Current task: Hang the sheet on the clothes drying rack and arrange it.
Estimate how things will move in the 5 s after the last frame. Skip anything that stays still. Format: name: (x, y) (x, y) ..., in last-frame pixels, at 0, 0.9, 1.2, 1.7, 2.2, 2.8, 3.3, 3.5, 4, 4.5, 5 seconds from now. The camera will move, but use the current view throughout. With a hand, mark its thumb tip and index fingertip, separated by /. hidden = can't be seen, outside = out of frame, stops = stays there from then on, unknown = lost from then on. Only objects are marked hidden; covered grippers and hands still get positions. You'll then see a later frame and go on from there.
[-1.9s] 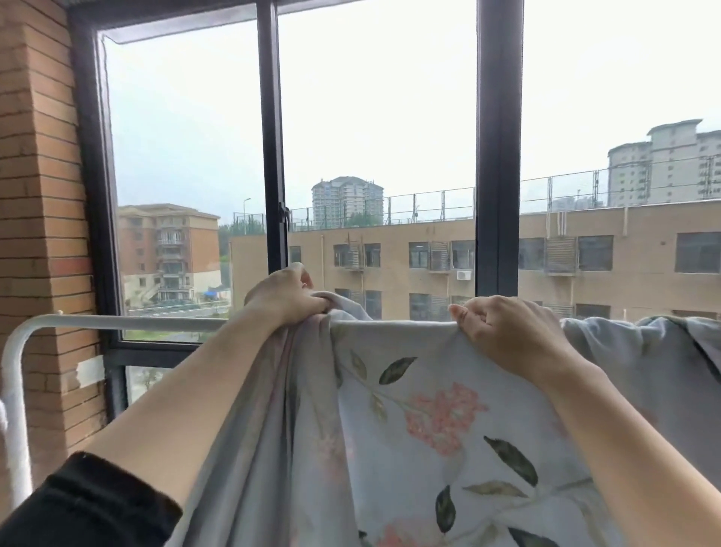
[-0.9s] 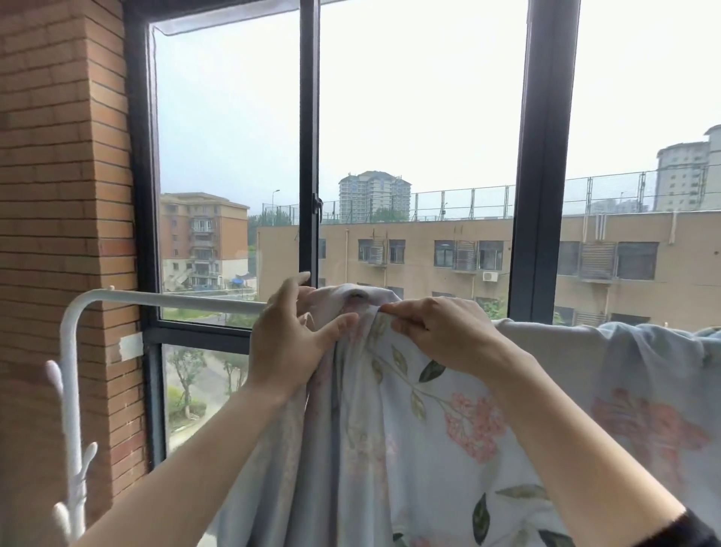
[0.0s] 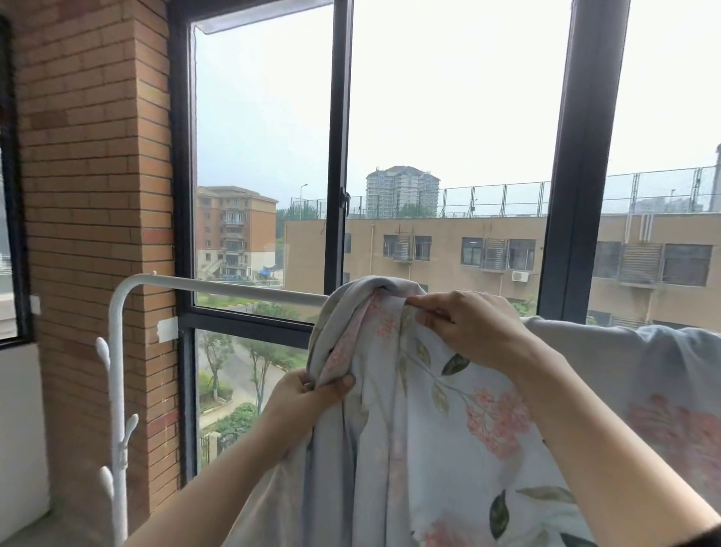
light blue floral sheet: (484, 434) (478, 413) (453, 416) (450, 429) (460, 436) (490, 400) (472, 414) (464, 413) (460, 423) (465, 427) (456, 412)
left hand: (349, 382)/(348, 393) (367, 268)/(335, 285) (356, 267)/(327, 288) (330, 343)/(291, 312) (335, 380)/(326, 391) (386, 259)/(366, 261) (370, 244)/(356, 277) (362, 240)/(357, 278) (319, 333)/(268, 306) (333, 369)/(322, 365) (330, 237)/(302, 246)
right hand: (417, 304)/(401, 288) (437, 290)/(438, 288) (370, 301)/(364, 286) (370, 300)/(359, 288) (379, 301)/(370, 291) (484, 303)/(483, 324) (382, 304)/(383, 283) (382, 304)/(371, 286) (383, 304)/(373, 286) (388, 306)/(378, 289) (392, 304)/(387, 298)

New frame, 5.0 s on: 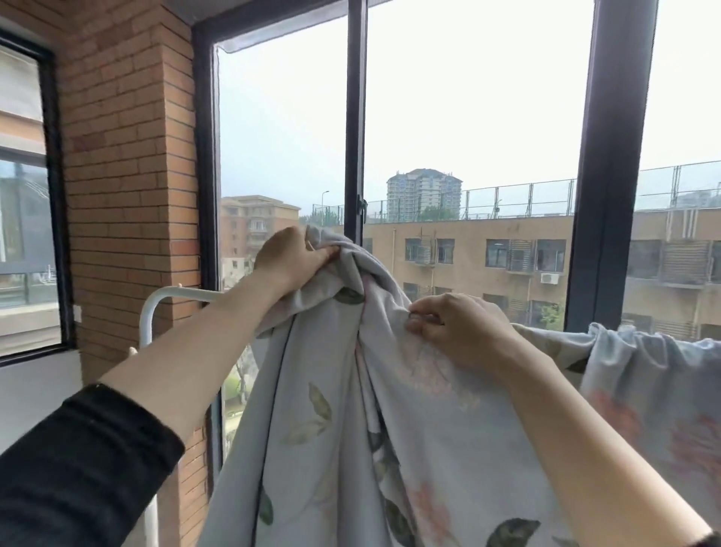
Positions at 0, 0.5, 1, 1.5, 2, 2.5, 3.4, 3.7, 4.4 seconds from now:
light blue floral sheet: (473, 429) (480, 433) (457, 423) (474, 436) (467, 433) (459, 425) (456, 430) (462, 430) (447, 425)
left hand: (342, 247)/(315, 257) (350, 274)/(329, 288) (339, 259)/(336, 285) (257, 263)/(256, 298) (248, 419)/(253, 350) (256, 284)/(259, 287) (260, 351)/(251, 346) (294, 374)/(303, 362) (289, 275)/(276, 273)
right hand: (405, 316)/(400, 309) (385, 320)/(394, 286) (338, 299)/(346, 283) (343, 300)/(354, 298) (341, 299)/(350, 296) (344, 299)/(355, 300) (342, 300)/(349, 295) (343, 301)/(351, 296) (373, 285)/(394, 306)

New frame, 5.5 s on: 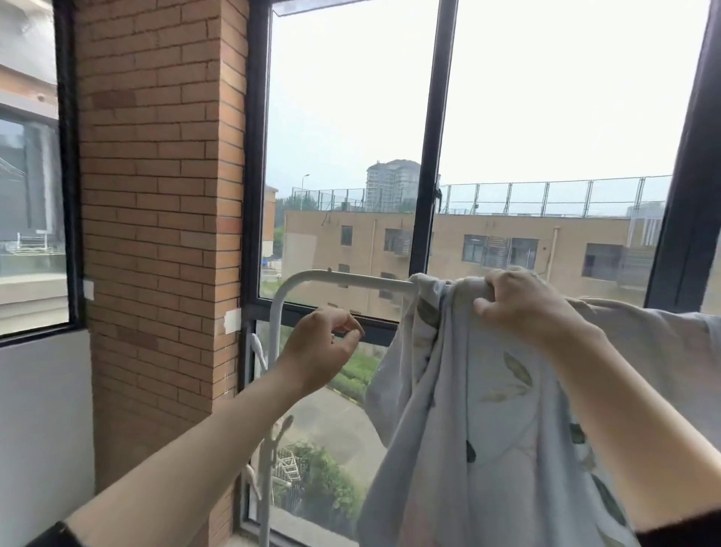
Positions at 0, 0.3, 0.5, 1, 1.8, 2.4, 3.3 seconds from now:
light blue floral sheet: (530, 423) (538, 445) (534, 452) (483, 458) stops
left hand: (357, 328)/(362, 333) (301, 337)/(305, 342) (288, 330)/(293, 335) (220, 330)/(225, 333) (162, 341)/(166, 342) (239, 329)/(242, 328) (353, 344)/(355, 345)
right hand: (480, 299)/(486, 299) (419, 303)/(437, 292) (394, 294)/(411, 277) (275, 294)/(279, 282) (194, 337)/(202, 332) (262, 334)/(265, 333) (358, 355)/(361, 352)

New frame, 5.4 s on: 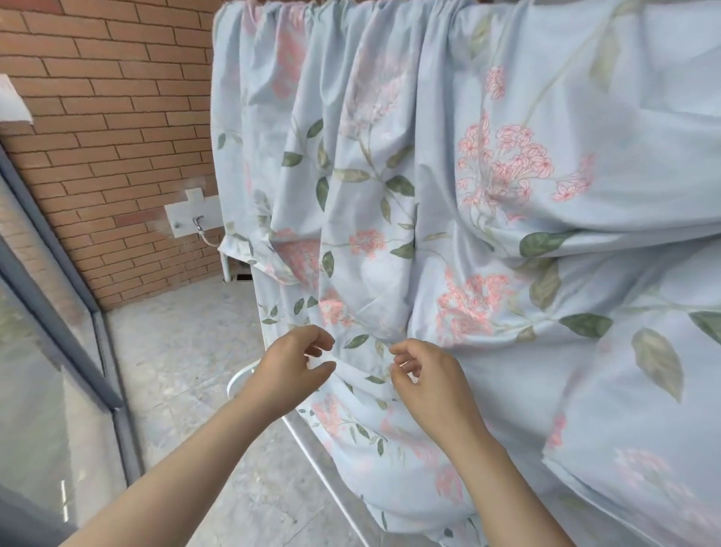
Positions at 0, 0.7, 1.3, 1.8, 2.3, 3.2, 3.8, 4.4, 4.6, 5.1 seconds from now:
light blue floral sheet: (451, 259) (451, 259) (436, 276) (432, 276) (425, 294) (444, 339) (450, 335) (452, 349) (451, 352) (445, 358)
left hand: (331, 363)/(333, 345) (321, 366)/(336, 326) (332, 342)/(335, 336) (328, 323)/(329, 336) (330, 361)/(326, 372) (380, 385)/(381, 388) (381, 395)/(383, 399) (382, 417)/(384, 420) (380, 423)/(383, 426) (378, 438)/(382, 440)
right hand: (396, 366)/(388, 350) (385, 357)/(382, 342) (376, 365)/(372, 352) (378, 367)/(379, 362) (363, 415)/(363, 423) (414, 414)/(414, 421) (410, 429)/(411, 437) (412, 447)/(411, 453) (411, 452)/(411, 457) (408, 462)/(407, 469)

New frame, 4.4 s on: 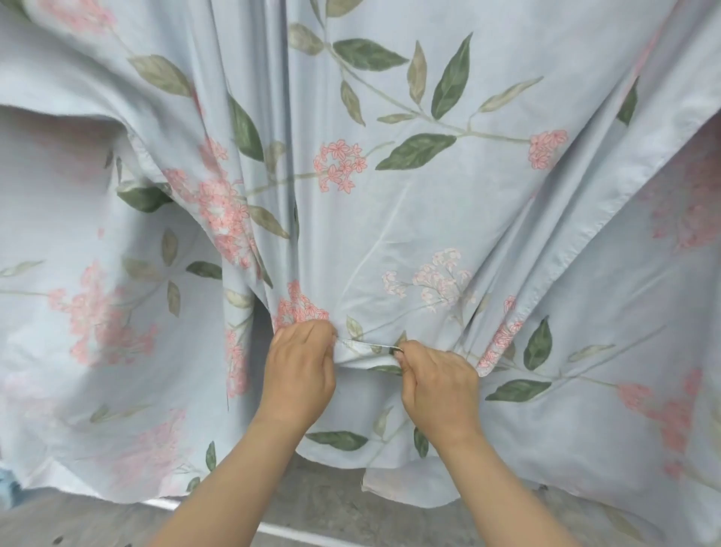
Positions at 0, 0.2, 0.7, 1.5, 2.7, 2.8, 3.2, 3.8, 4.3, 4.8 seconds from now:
light blue floral sheet: (372, 214) (374, 218) (370, 228) (367, 236) (371, 213) outside stops
left hand: (317, 349)/(326, 348) (317, 368)/(327, 367) (321, 412)/(330, 415) (323, 401)/(330, 406) (346, 374)/(344, 378) (349, 388)/(343, 388) (310, 397)/(298, 392) unknown
right hand: (410, 345)/(412, 366) (410, 364)/(410, 384) (402, 409)/(404, 429) (399, 402)/(394, 408) (402, 388)/(392, 382) (407, 395)/(398, 393) (487, 362)/(449, 369) unknown

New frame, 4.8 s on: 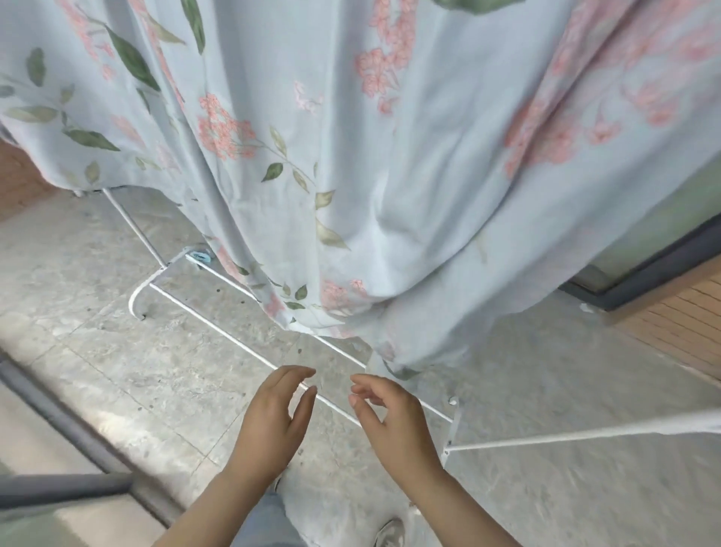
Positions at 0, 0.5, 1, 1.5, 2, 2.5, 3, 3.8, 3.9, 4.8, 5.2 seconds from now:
light blue floral sheet: (327, 147) (327, 147) (327, 147) (327, 147) (327, 147) (314, 115) (314, 111) (329, 108) (328, 115) (354, 137) (376, 155)
left hand: (315, 388)/(319, 372) (403, 459)/(397, 431) (500, 474)/(481, 440) (627, 468)/(604, 438) outside (674, 131)/(695, 167) outside/(656, 280) (498, 291)/(495, 321) (504, 298)/(503, 325) (500, 379)/(499, 398) (533, 391)/(536, 394)
right hand: (352, 398)/(348, 379) (444, 452)/(436, 434) (538, 452)/(530, 437) (663, 444)/(652, 429) outside outside outside/(716, 173) outside outside outside outside

